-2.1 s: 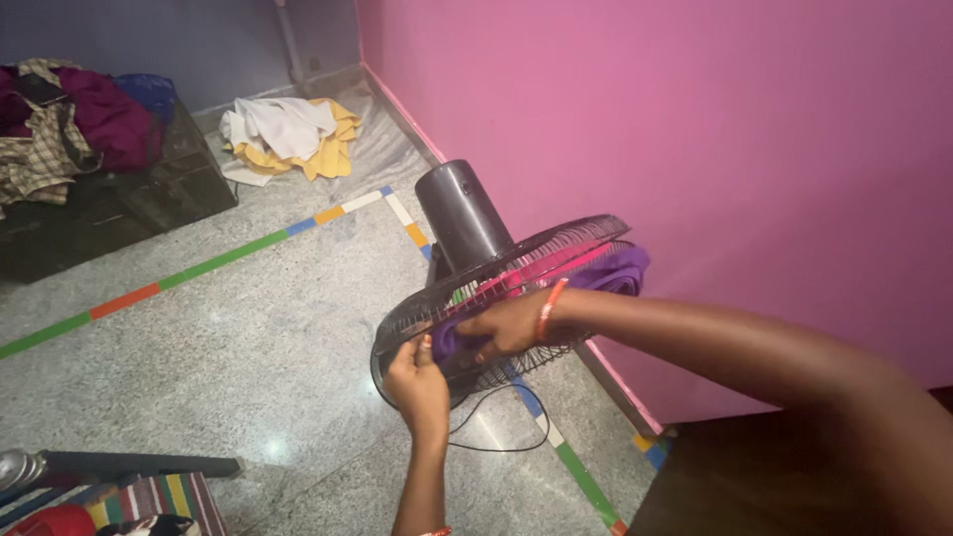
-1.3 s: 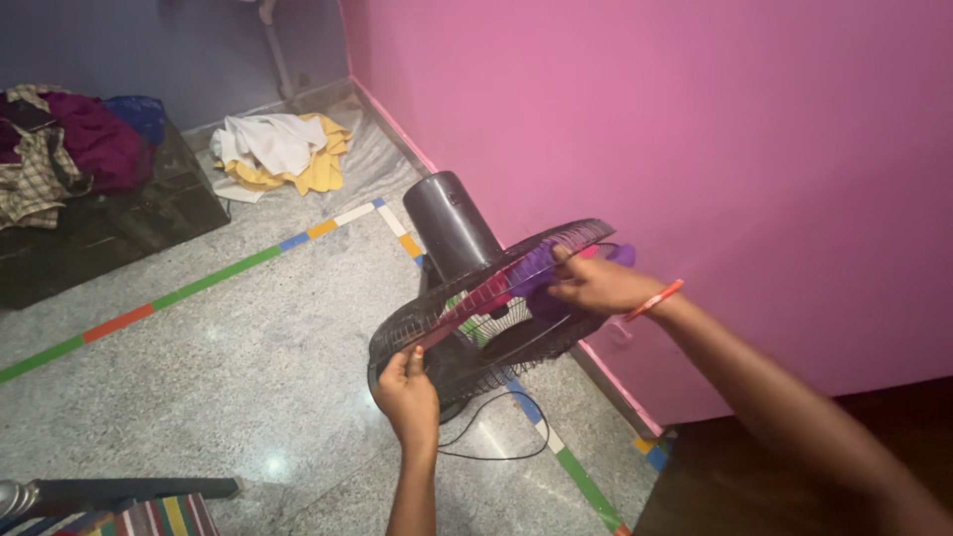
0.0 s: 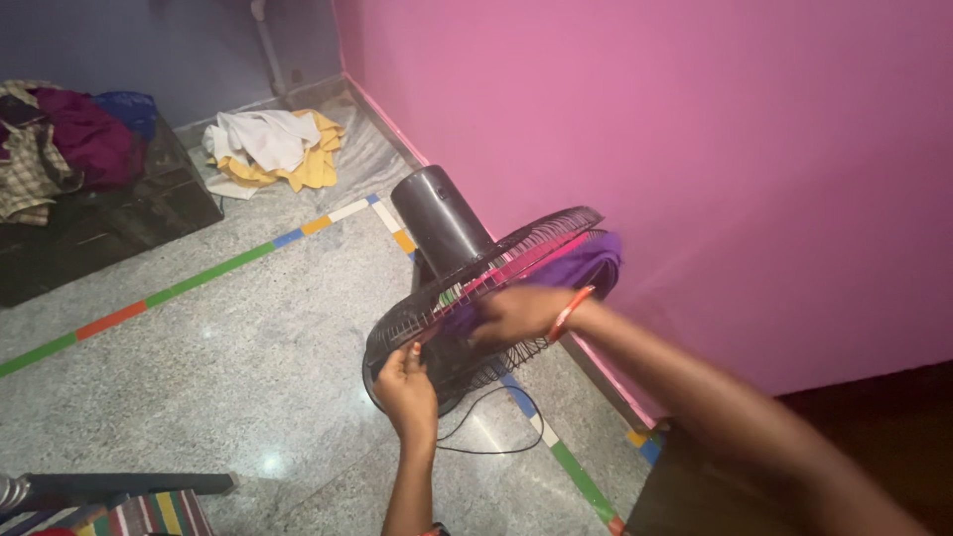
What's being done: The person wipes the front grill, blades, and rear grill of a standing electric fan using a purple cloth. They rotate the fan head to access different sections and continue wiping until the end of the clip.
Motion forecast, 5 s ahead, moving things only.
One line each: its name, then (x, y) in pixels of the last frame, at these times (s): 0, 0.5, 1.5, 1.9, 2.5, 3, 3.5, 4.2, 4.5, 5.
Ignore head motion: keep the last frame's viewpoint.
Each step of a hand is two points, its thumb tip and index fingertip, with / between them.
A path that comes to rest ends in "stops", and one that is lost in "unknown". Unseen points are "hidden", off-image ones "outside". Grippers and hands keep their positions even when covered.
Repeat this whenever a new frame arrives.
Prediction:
black electric fan with pink blades: (474, 286) (473, 285) (477, 305) (488, 306) stops
purple cloth: (554, 274) (551, 276) (521, 298) (560, 285) (539, 305) (511, 322) (521, 294) (467, 371) (505, 321) (475, 357)
left hand: (414, 345)/(416, 341) (412, 348)/(415, 342) (398, 377)/(400, 364) (410, 383)/(415, 366) stops
right hand: (476, 341)/(480, 332) (478, 341)/(484, 329) (519, 326)/(511, 304) (488, 375)/(474, 352) (503, 363)/(495, 349) (495, 384)/(474, 361) (511, 369)/(507, 359) (494, 392)/(471, 369) (497, 378)/(474, 366) (509, 392)/(471, 357)

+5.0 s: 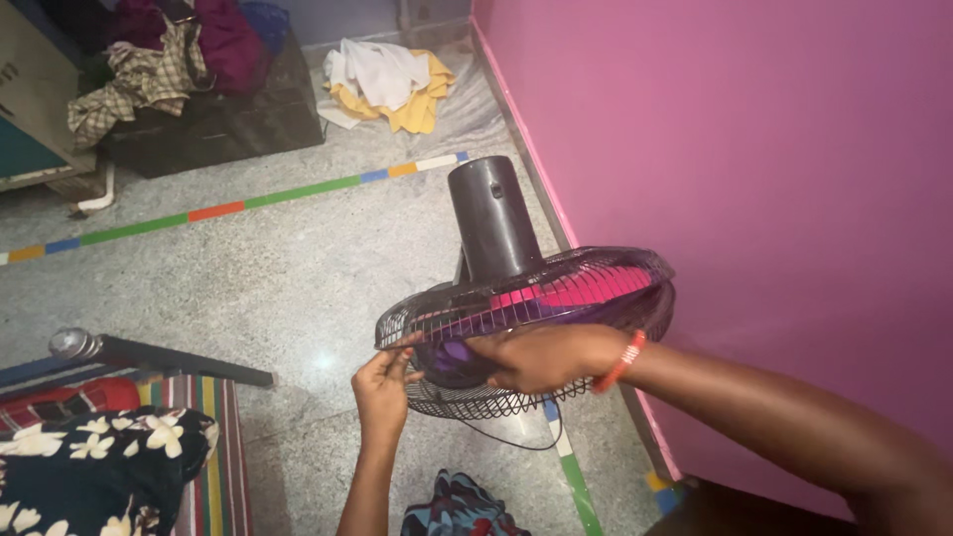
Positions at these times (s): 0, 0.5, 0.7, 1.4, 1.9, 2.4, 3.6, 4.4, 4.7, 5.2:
black electric fan with pink blades: (511, 298) (508, 299) (506, 297) (504, 292) (510, 291) (507, 291) (510, 286) (510, 279) (509, 278) (508, 289)
purple cloth: (469, 342) (440, 357) (514, 315) (543, 295) (629, 294) (547, 288) (558, 290) (585, 259) (554, 300) (581, 277)
left hand: (406, 349)/(416, 336) (405, 349)/(417, 338) (406, 349)/(417, 335) (409, 342)/(417, 332) (416, 346)/(425, 333) (414, 347)/(425, 334) (417, 340)/(424, 331) (418, 334)/(424, 323) (418, 334)/(423, 324) (432, 350)/(436, 330)
right hand: (488, 388)/(467, 340) (456, 384)/(443, 347) (536, 373)/(523, 324) (555, 341)/(553, 307) (505, 359)/(483, 340) (557, 346)/(538, 326) (574, 338)/(565, 283) (553, 303)/(562, 260) (471, 350)/(471, 311) (584, 324)/(596, 318)

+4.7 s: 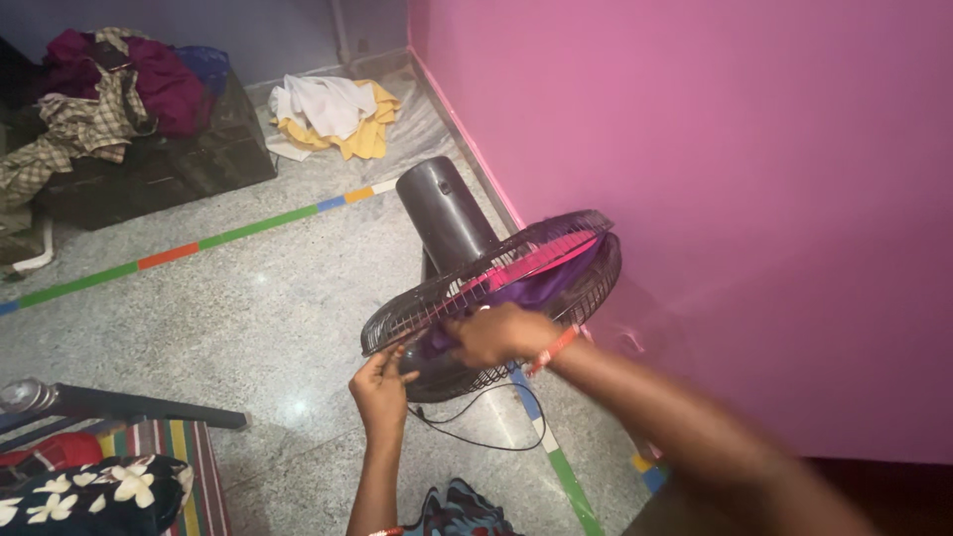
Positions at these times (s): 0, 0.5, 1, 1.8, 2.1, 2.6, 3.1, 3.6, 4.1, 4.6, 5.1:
purple cloth: (521, 296) (544, 273) (555, 263) (483, 303) (527, 279) (519, 319) (510, 300) (551, 298) (756, 216) (834, 226) (791, 272)
left hand: (397, 350)/(401, 340) (412, 361)/(414, 342) (518, 383)/(478, 338) (509, 393)/(479, 361) (515, 382)/(484, 352) (518, 384)/(457, 329) (511, 388)/(449, 320) (488, 385)/(436, 330) (408, 360)/(388, 340) (537, 335)/(537, 319) (528, 340)/(512, 307)
right hand: (449, 354)/(445, 319) (553, 316)/(564, 310) (575, 286)/(560, 250) (494, 346)/(484, 336) (520, 315)/(541, 285) (546, 345)/(523, 329) (483, 352)/(478, 334) (581, 303)/(565, 292) (820, 217)/(809, 211) (915, 235)/(941, 228) (928, 184)/(949, 181)

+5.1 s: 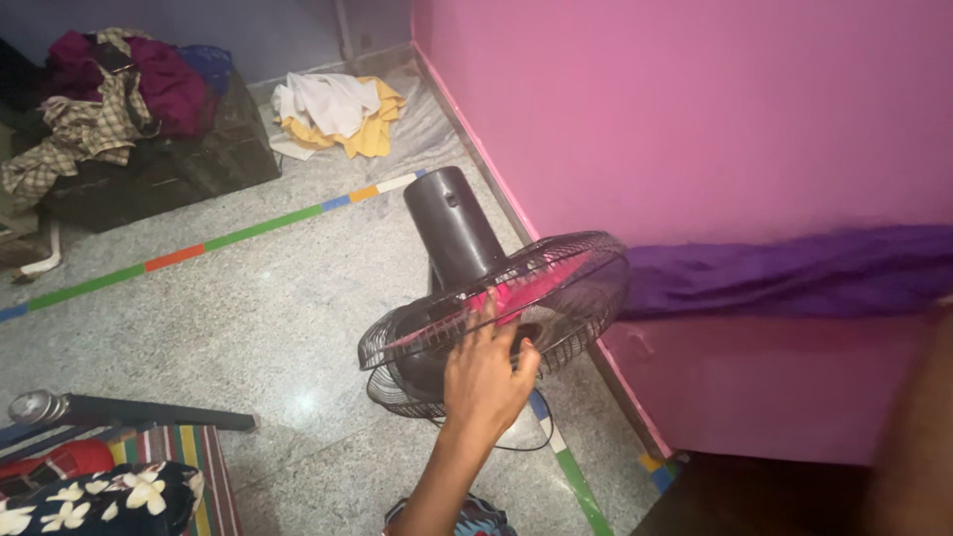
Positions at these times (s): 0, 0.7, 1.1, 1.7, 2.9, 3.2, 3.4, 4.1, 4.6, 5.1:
purple cloth: (797, 277) (551, 295) (582, 347) (586, 353) (590, 314) (569, 331) (556, 351) (546, 342) (548, 348) (566, 355)
left hand: (527, 346)/(511, 312) (533, 344)/(503, 312) (531, 351)/(507, 321) (495, 349)/(493, 322) (503, 357)/(499, 320) (492, 363)/(489, 323) stops
right hand: (939, 189)/outside (572, 330)/(561, 322) (542, 339)/(521, 323) (567, 330)/(552, 316) (555, 258)/(550, 258) (529, 303)/(520, 309) (514, 338)/(505, 345) (554, 320)/(560, 318) (536, 329)/(547, 333) (533, 320)/(540, 329)

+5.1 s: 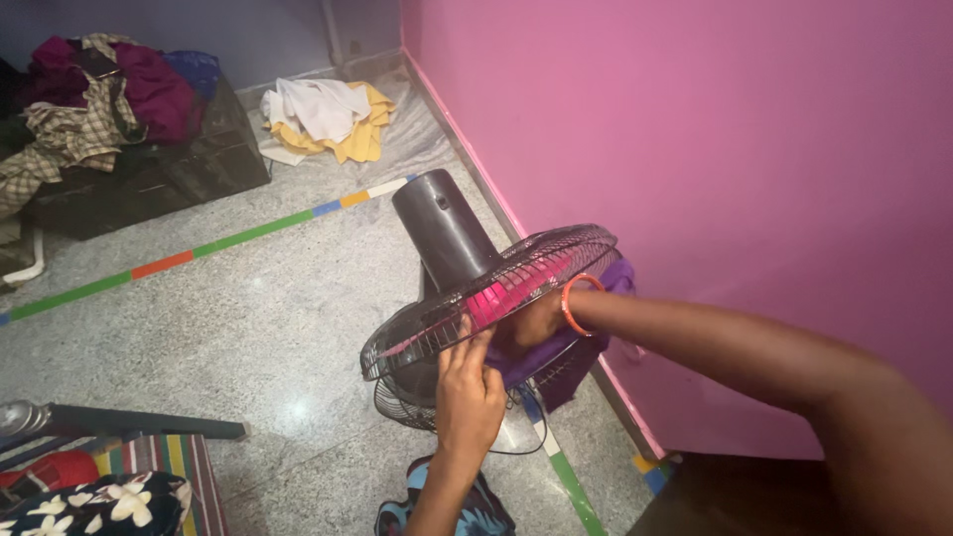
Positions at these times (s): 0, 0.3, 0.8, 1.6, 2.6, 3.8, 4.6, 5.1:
black electric fan with pink blades: (478, 299) (476, 297) (477, 294) (480, 295) (485, 291) (444, 297) (384, 281) (373, 275)
purple cloth: (563, 353) (575, 337) (573, 352) (563, 347) (686, 265) (570, 357) (534, 351) (382, 196)
left hand: (486, 366)/(486, 323) (487, 369)/(487, 323) (491, 366)/(494, 327) (489, 360)/(495, 325) (483, 343)/(483, 333) (340, 218)/(303, 230) (330, 263)/(262, 183) (322, 235)/(290, 157)
right hand: (529, 319)/(537, 328) (532, 301)/(528, 314) (541, 279)/(526, 277) (570, 241)/(562, 234) (772, 225)/(760, 204) (534, 357)/(518, 310) (554, 308)/(549, 280) (405, 193)/(398, 147)

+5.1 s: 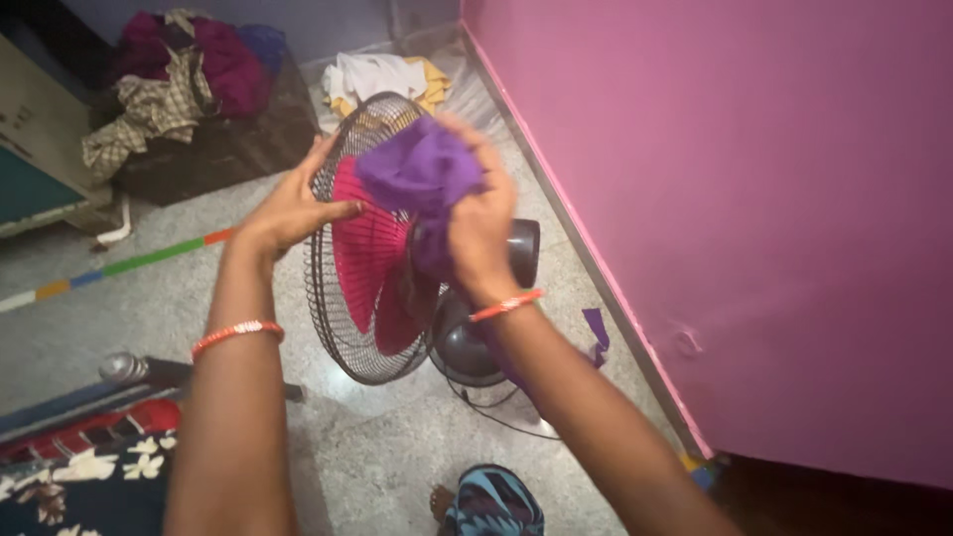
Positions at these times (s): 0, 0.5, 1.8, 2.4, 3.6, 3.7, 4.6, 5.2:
black electric fan with pink blades: (415, 253) (398, 239) (386, 236) stops
purple cloth: (421, 176) (440, 293) (457, 320) (410, 295) (419, 291) (422, 303) (469, 310) (450, 278)
left hand: (366, 212)/(339, 130) (327, 172)/(319, 144) (321, 167)/(314, 137) (324, 166)/(316, 139) (319, 170)/(315, 143) (317, 167)/(314, 139) (317, 171)/(312, 142) (323, 173)/(317, 145)
right hand: (446, 173)/(439, 123) (394, 245)/(403, 205) (419, 292)/(417, 271) (364, 266)/(362, 253) (365, 295)/(362, 280) (363, 323)/(354, 307) (408, 264)/(407, 248) (459, 280)/(465, 267)

